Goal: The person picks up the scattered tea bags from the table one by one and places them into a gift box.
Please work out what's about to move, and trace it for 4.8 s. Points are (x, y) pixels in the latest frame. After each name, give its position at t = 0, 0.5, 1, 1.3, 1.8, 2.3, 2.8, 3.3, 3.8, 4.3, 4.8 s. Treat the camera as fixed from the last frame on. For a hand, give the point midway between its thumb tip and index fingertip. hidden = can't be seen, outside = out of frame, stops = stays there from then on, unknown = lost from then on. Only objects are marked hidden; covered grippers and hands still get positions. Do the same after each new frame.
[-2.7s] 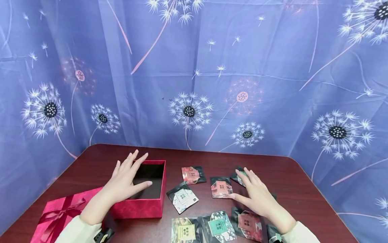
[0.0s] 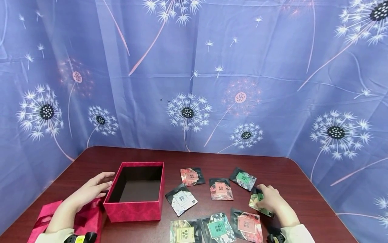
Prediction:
green-label tea bag with yellow-green print: hidden (261, 202) (261, 206) (263, 207) (263, 205) (262, 199) (257, 188) (253, 172) (238, 160) (221, 157) (197, 166)

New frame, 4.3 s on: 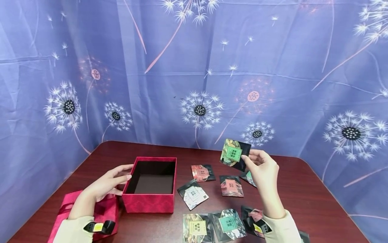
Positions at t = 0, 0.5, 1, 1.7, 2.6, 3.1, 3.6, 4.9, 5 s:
green-label tea bag with yellow-green print: (235, 155) (211, 162) (194, 169) (189, 169) (180, 172) (174, 178) (172, 179) (166, 188) (166, 188)
right hand: (247, 154) (223, 161) (208, 166) (201, 165) (194, 168) (187, 173) (186, 174) (182, 175) (182, 175)

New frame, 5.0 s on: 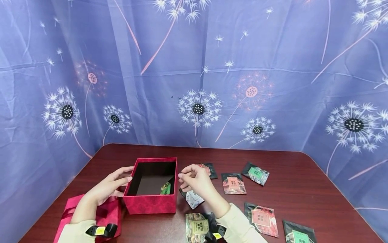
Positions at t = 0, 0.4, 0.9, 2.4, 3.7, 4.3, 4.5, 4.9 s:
right hand: (182, 175) (184, 176) (186, 186) (193, 217) (194, 215) (197, 217) stops

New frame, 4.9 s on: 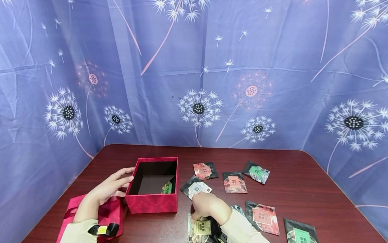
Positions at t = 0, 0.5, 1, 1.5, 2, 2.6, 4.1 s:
yellow-label tea bag: (203, 227) (203, 228) (203, 228) (203, 228) (203, 227) (203, 225) (207, 220)
right hand: (198, 219) (198, 219) (198, 219) (198, 217) (198, 214) (197, 212) (202, 205)

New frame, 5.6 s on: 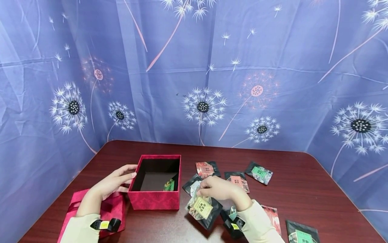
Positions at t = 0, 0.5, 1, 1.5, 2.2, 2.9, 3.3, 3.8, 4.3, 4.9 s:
yellow-label tea bag: (204, 209) (198, 205) (193, 200) (191, 193) (188, 186) (182, 186) (180, 185) (177, 181) stops
right hand: (205, 194) (205, 191) (201, 188) (198, 184) (197, 179) (194, 180) (193, 181) (191, 180) (187, 181) (187, 181)

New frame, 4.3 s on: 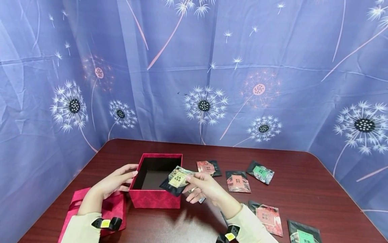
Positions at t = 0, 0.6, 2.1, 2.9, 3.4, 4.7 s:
yellow-label tea bag: (176, 180) (176, 179) (158, 182) stops
white-label tea bag: (201, 198) (201, 198) (201, 198) (201, 198) (201, 198) (206, 214)
right hand: (188, 181) (188, 180) (193, 178) (196, 183) (201, 187) (208, 193)

